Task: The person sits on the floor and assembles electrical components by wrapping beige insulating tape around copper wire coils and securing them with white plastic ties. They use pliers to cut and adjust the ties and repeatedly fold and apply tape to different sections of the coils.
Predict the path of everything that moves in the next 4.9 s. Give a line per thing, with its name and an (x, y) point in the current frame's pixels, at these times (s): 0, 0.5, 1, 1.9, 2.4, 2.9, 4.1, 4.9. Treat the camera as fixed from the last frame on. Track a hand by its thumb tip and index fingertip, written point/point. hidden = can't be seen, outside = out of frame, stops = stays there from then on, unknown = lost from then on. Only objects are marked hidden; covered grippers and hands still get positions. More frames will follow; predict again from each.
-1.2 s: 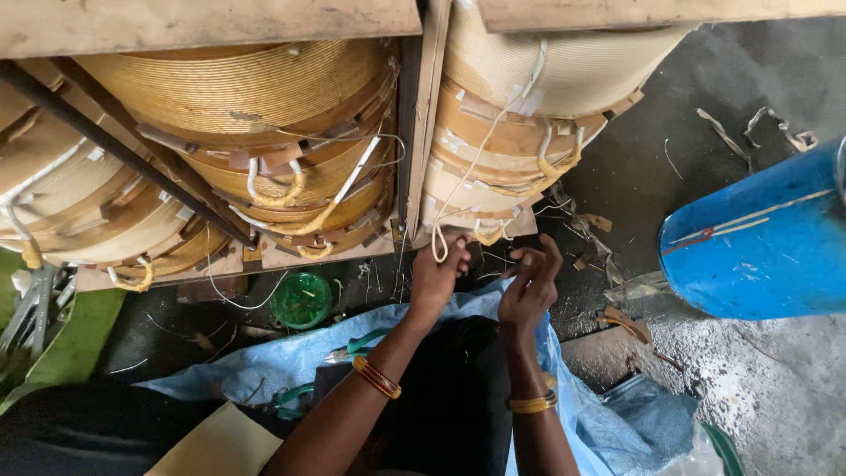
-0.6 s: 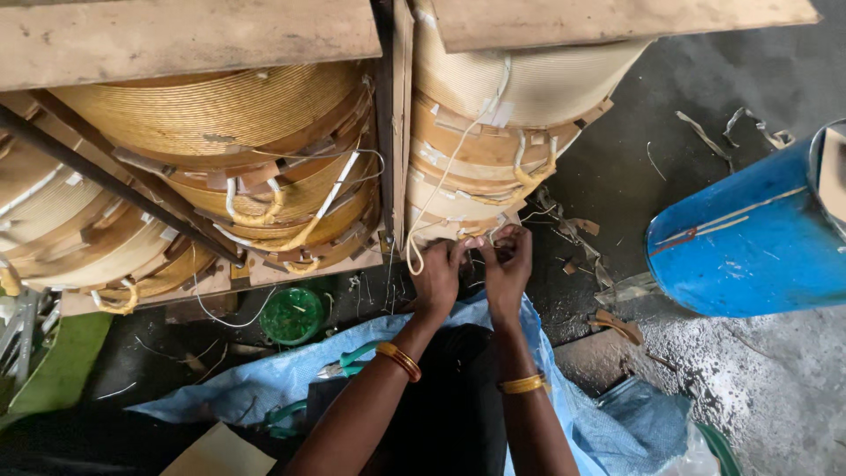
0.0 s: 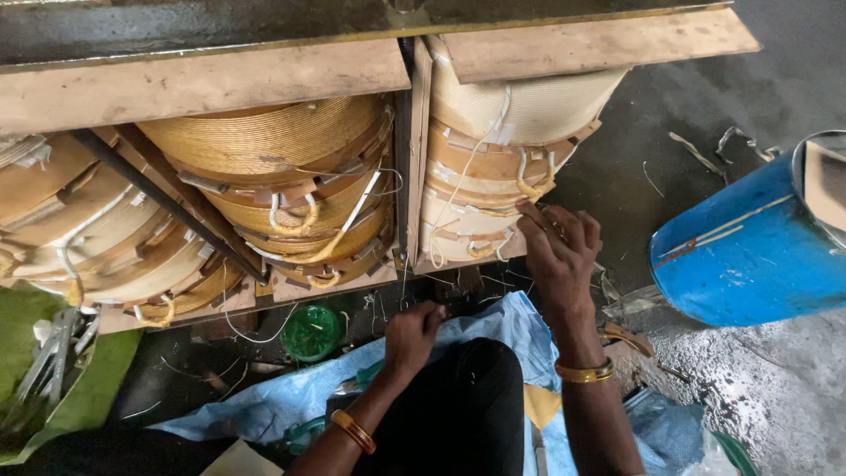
left hand: (441, 310)/(437, 314) (467, 286)/(469, 289) (407, 239)/(406, 233) (360, 333)/(351, 315) (313, 366)/(319, 348) (392, 254)/(371, 206) (377, 291)/(375, 257) (312, 429)/(301, 390)
right hand: (530, 223)/(526, 222) (524, 223)/(510, 205) (508, 218)/(539, 181) (400, 282)/(407, 284) (416, 349)/(408, 334) (426, 337)/(413, 322) (423, 237)/(421, 225) (445, 221)/(455, 208)

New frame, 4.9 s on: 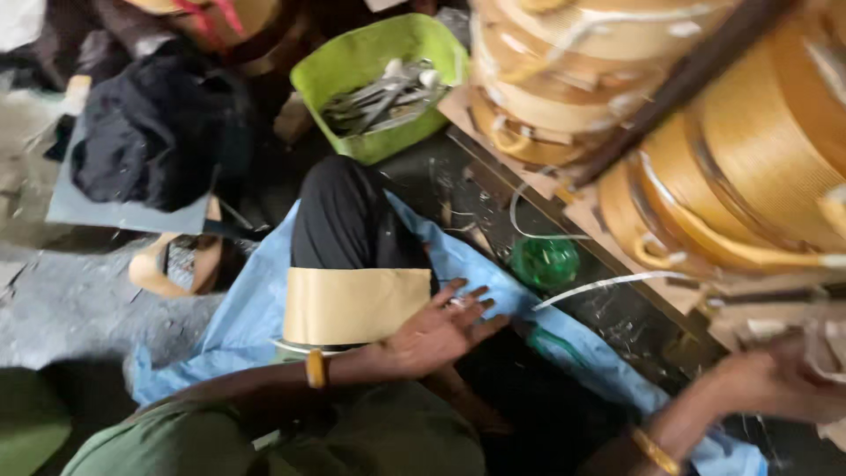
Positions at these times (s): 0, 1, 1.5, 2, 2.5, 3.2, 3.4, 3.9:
green-handled long-nose pliers: hidden hidden hidden (516, 328) (615, 320) (641, 321) (653, 326) (655, 325)
left hand: (476, 344)/(502, 311) (301, 127)/(300, 100) (399, 277)/(415, 259) (587, 303)/(625, 291) (706, 255)/(768, 255) (630, 267)/(667, 268) (608, 278)/(644, 274) (612, 300)/(641, 293)
right hand: (818, 340)/outside (465, 330)/(472, 306) (425, 302)/(434, 293) (489, 332)/(503, 315) (602, 325)/(587, 308) (631, 323)/(604, 314) (646, 324)/(620, 327) (653, 317)/(623, 326)

